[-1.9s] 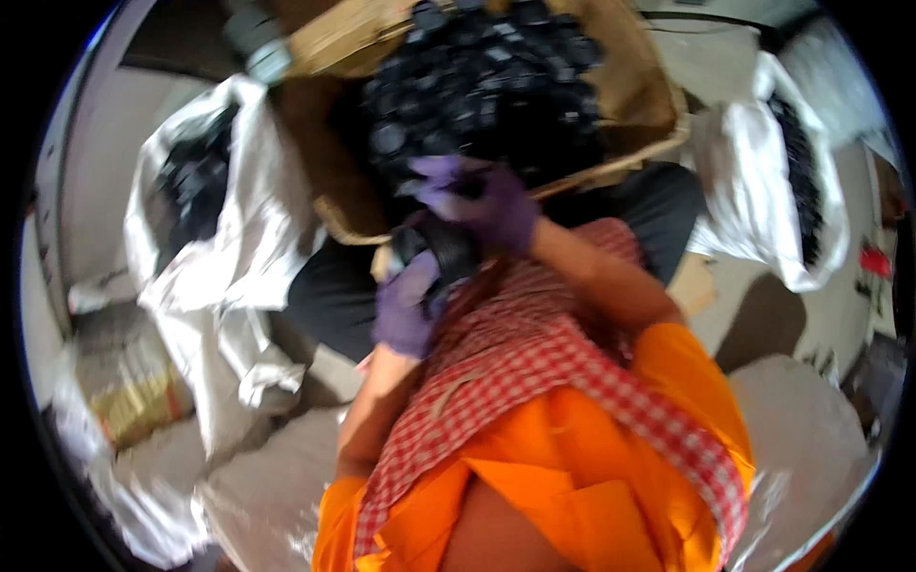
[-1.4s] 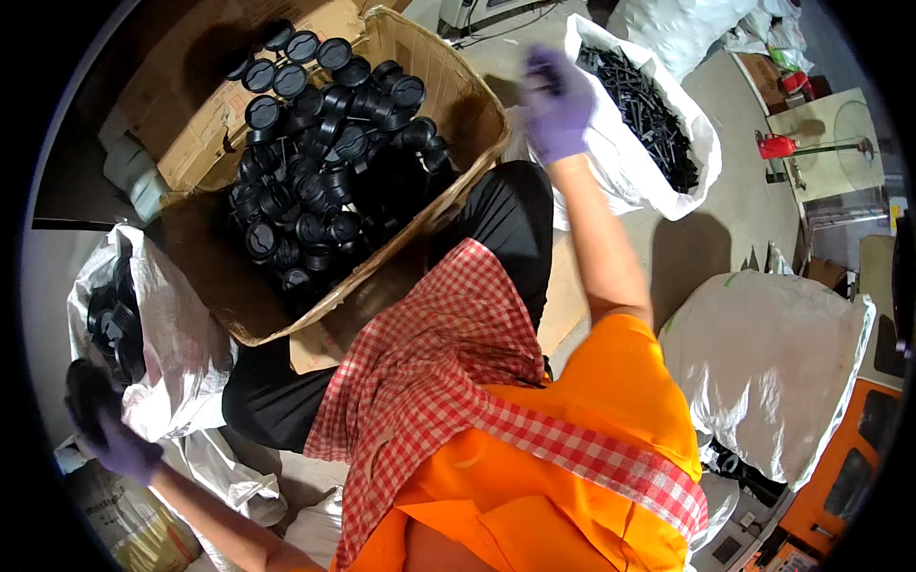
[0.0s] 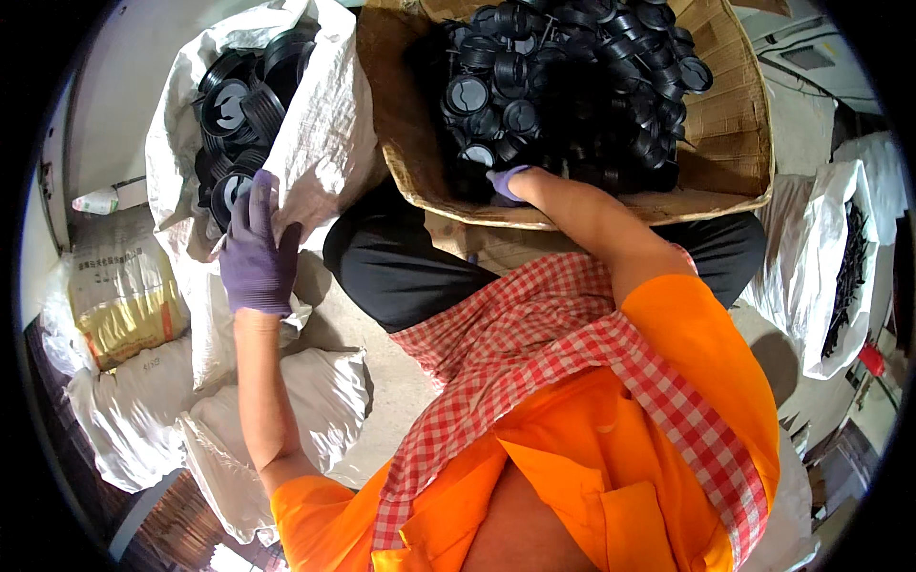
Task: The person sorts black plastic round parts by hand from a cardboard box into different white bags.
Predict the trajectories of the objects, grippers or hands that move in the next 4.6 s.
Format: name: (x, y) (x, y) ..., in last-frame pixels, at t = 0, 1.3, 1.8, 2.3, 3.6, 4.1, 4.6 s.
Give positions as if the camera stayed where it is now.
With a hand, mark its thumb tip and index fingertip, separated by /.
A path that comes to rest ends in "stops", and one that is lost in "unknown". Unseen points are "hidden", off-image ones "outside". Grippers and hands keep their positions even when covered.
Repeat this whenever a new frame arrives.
stack of black plastic lids: hidden (468, 244) (487, 257) (505, 254) hidden hidden hidden
black plastic sprue: hidden hidden (542, 256) (573, 197) hidden hidden hidden
left hand: (289, 225)/(260, 174) (477, 258)/(495, 228) (485, 268)/(489, 238) (525, 267)/(522, 221) (516, 246)/(512, 195) (508, 190)/(507, 160) (423, 175)/(418, 155)
right hand: (484, 183)/(501, 174) (513, 254)/(504, 240) (512, 310)/(514, 301) (508, 221)/(503, 208) (574, 97)/(574, 99) (520, 215)/(513, 209) (569, 116)/(571, 108)

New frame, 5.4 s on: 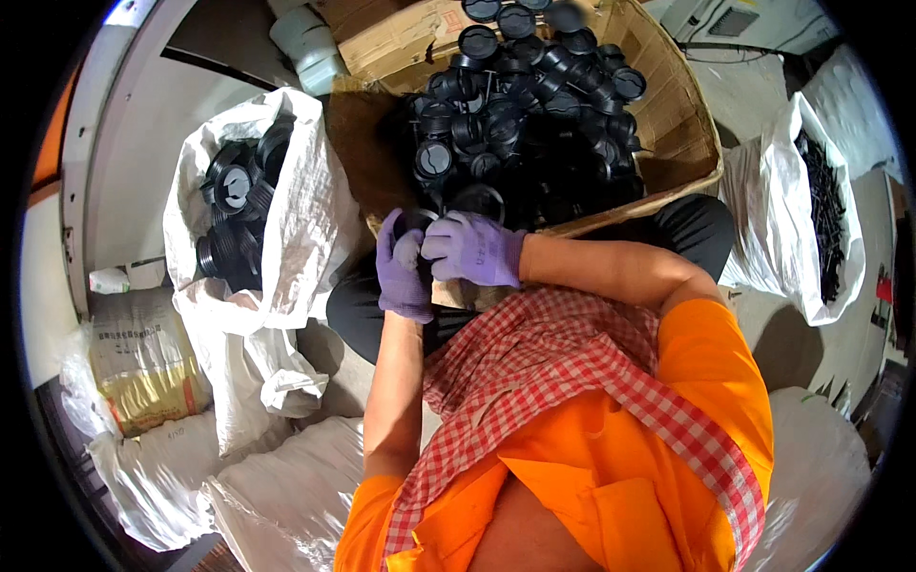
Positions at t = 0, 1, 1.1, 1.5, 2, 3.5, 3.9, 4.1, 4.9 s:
stack of black plastic lids: (426, 229) (421, 303) (368, 293) (477, 258) (252, 196) hidden hidden hidden hidden
black plastic sprue: hidden (514, 276) (543, 225) hidden hidden hidden hidden hidden hidden
stack of black plastic lids: hidden hidden hidden hidden hidden (437, 284) (360, 290) (447, 255) (242, 210)
black plastic sprue: hidden hidden hidden hidden hidden hidden (503, 257) (493, 184) hidden
left hand: (417, 238)/(411, 215) (437, 299)/(430, 268) (424, 298)/(409, 267) (464, 278)/(466, 238) (260, 220)/(191, 201) (431, 288)/(430, 253) (392, 303)/(380, 274) (408, 259)/(412, 227) (225, 228)/(179, 214)
right hand: (450, 273)/(445, 271) (507, 320)/(516, 318) (513, 281)/(509, 289) (494, 182)/(479, 175) (584, 182)/(588, 177) (473, 270)/(471, 256) (503, 318)/(493, 317) (450, 226)/(435, 225) (551, 81)/(557, 85)

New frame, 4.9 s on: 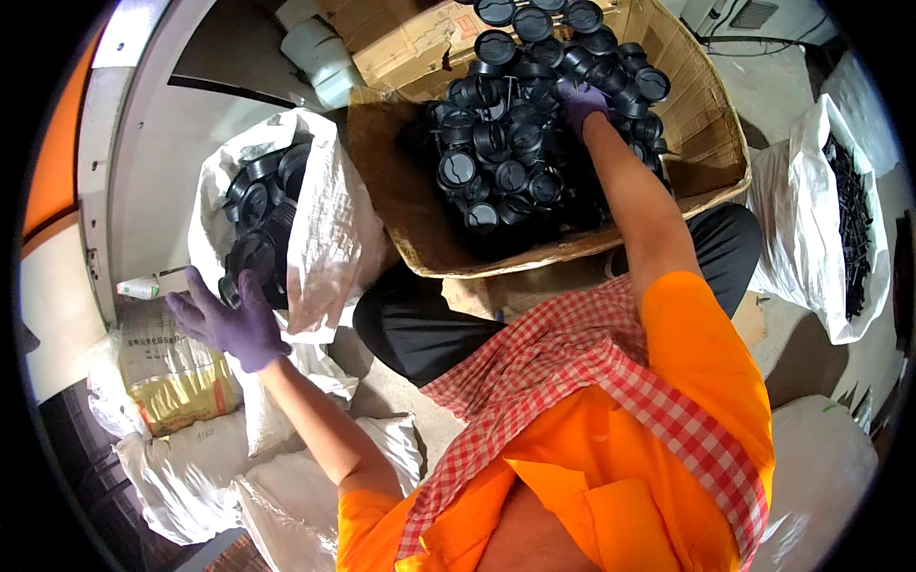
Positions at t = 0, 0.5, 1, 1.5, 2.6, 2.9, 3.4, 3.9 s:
stack of black plastic lids: hidden (448, 249) (465, 302) (468, 298) (253, 282) stops
stack of black plastic lids: hidden hidden hidden hidden hidden (483, 208) (469, 314) (468, 321)
left hand: (241, 281)/(196, 274) (452, 252)/(442, 229) (466, 313)/(470, 274) (461, 311)/(457, 258) (342, 304)/(315, 274) (474, 224)/(467, 196) (466, 299)/(460, 273) (476, 309)/(467, 270)
right hand: (548, 87)/(554, 90) (486, 252)/(478, 235) (497, 297)/(486, 278) (472, 263)/(463, 254) (558, 114)/(559, 99) (501, 203)/(499, 193) (501, 296)/(499, 281) (468, 255)/(455, 245)

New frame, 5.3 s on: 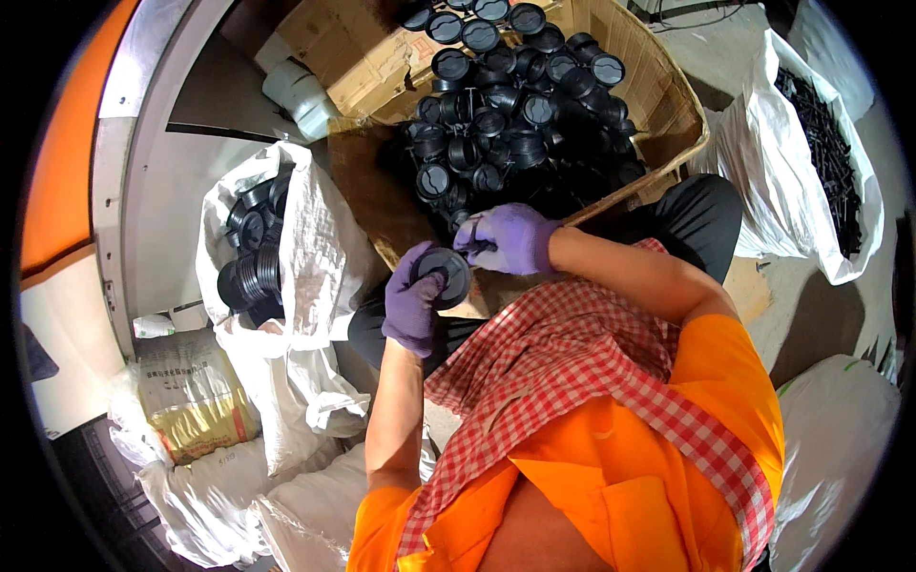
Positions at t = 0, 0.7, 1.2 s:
stack of black plastic lids: (441, 276) (440, 282) (217, 276)
black plastic sprue: (479, 246) (460, 214) hidden
left hand: (433, 277)/(430, 245) (467, 298)/(448, 257) (217, 285)/(192, 278)
right hand: (475, 262)/(462, 244) (431, 244)/(424, 239) (568, 127)/(561, 119)

